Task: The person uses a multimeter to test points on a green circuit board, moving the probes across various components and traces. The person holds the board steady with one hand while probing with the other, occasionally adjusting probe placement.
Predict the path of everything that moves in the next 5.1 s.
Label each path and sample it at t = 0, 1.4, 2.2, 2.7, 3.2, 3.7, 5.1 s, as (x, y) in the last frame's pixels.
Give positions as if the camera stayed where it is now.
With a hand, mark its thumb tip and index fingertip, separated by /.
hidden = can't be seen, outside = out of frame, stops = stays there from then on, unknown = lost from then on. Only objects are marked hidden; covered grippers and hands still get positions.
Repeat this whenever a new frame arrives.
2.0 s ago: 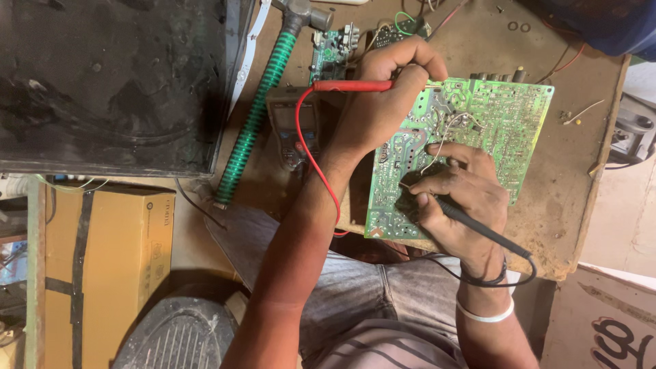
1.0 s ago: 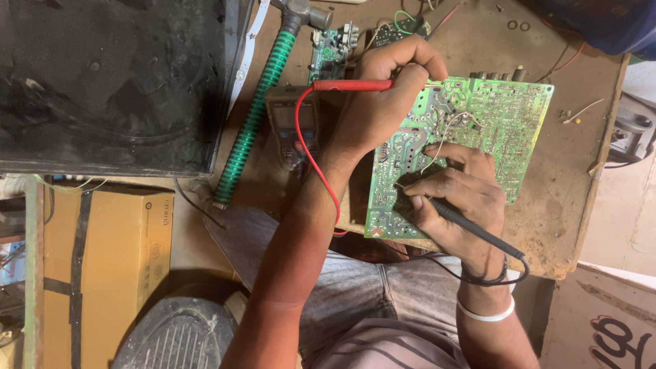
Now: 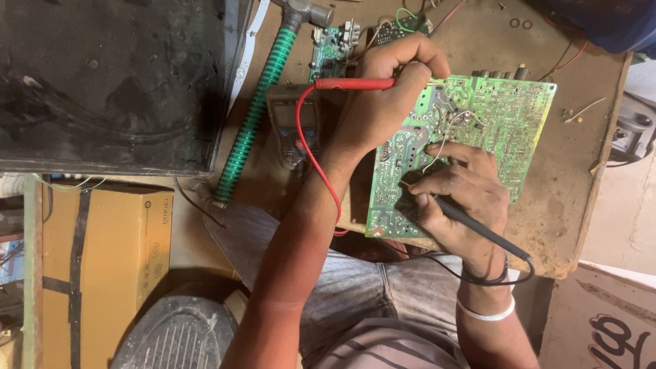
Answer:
black multimeter probe: (472, 222) (472, 225) (459, 211) (471, 195) (464, 200) (462, 202) (431, 207)
right hand: (414, 193)/(418, 188) (418, 196)/(431, 195) (414, 182)/(430, 173) (428, 164)/(442, 157) (423, 168)/(434, 169) (419, 172)/(432, 170) (391, 187)/(395, 171)

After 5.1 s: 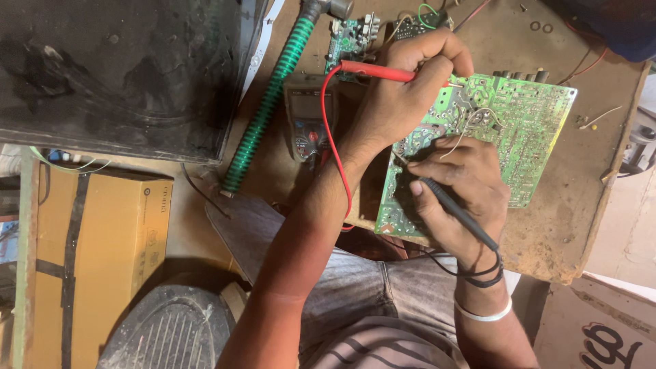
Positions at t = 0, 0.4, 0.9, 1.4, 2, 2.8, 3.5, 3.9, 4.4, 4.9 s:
black multimeter probe: (450, 205) (456, 210) (456, 209) (464, 208) (533, 237) (531, 232) (527, 224) (525, 223) (519, 232) (506, 232)
right hand: (410, 182)/(415, 167) (413, 183)/(416, 171) (417, 180)/(420, 171) (423, 178)/(428, 169) (501, 208)/(497, 206) (509, 198)/(507, 193) (504, 191)/(504, 187) (504, 191)/(507, 184) (500, 195)/(500, 188) (494, 195)/(494, 190)

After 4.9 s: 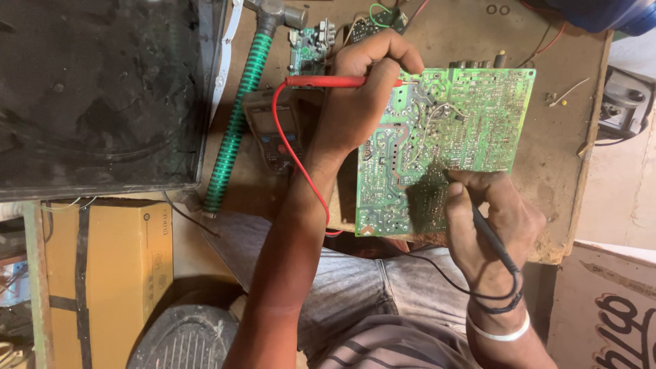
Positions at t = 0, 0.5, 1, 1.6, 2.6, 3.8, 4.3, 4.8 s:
black multimeter probe: (479, 219) (485, 217) (491, 213) (499, 209) (520, 189) stops
right hand: (462, 184)/(462, 179) (465, 181)/(464, 173) (477, 172)/(471, 176) (481, 177)/(473, 173) (493, 157)/(489, 146) (484, 159)/(476, 151) stops

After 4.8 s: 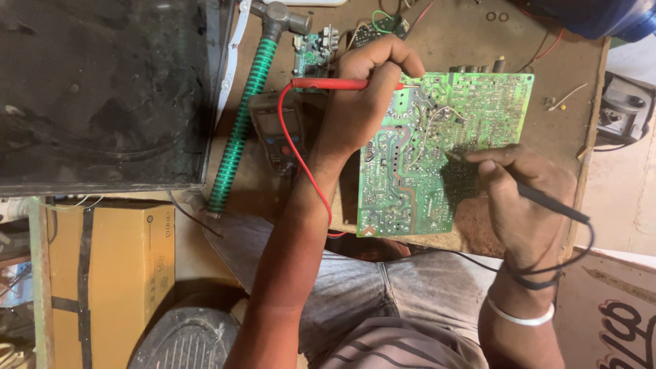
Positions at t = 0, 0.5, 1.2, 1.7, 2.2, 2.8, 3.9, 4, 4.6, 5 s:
black multimeter probe: (521, 189) (520, 196) (520, 197) (515, 203) (503, 216) (507, 214) (465, 216) (475, 216) (469, 207) (461, 216)
right hand: (490, 163)/(476, 153) (489, 171)/(474, 160) (486, 167)/(476, 159) (486, 167)/(478, 162) (477, 175)/(468, 175) (479, 173)/(471, 173) (439, 188)/(438, 169) (445, 179)/(444, 164) (437, 177)/(434, 159) (432, 185)/(430, 168)

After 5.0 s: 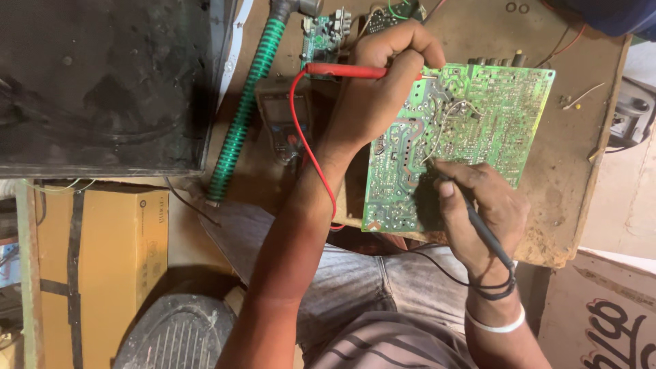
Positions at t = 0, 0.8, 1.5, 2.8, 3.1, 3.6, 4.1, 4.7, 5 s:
right hand: (444, 182)/(443, 163) (445, 185)/(440, 166) (441, 186)/(439, 167) (448, 180)/(450, 163) (452, 180)/(453, 163) (457, 178)/(458, 161) (459, 178)/(459, 161) (459, 179)/(458, 161) (452, 180)/(453, 163)

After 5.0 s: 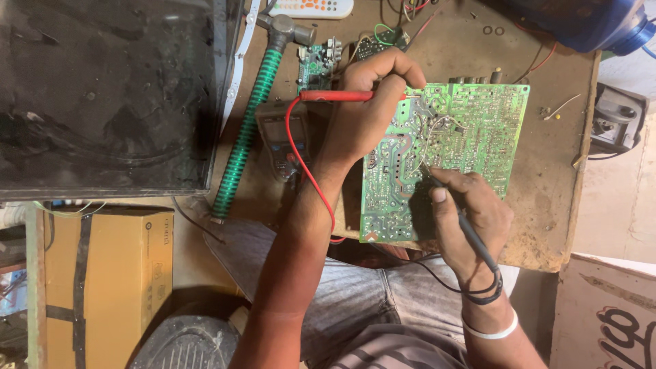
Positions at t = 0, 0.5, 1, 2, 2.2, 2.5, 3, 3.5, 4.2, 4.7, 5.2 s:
black multimeter probe: (462, 219) (465, 221) (463, 221) (460, 221) (460, 221) (465, 220) (464, 217) (484, 217) (455, 233) (454, 234) (436, 224)
right hand: (438, 188)/(438, 172) (441, 187)/(440, 170) (437, 185)/(439, 170) (435, 189)/(436, 172) (437, 188)/(436, 170) (438, 186)/(438, 170) (437, 184)/(438, 167) (462, 189)/(453, 174) (405, 212)/(405, 202) (403, 207)/(406, 199) (384, 199)/(389, 194)

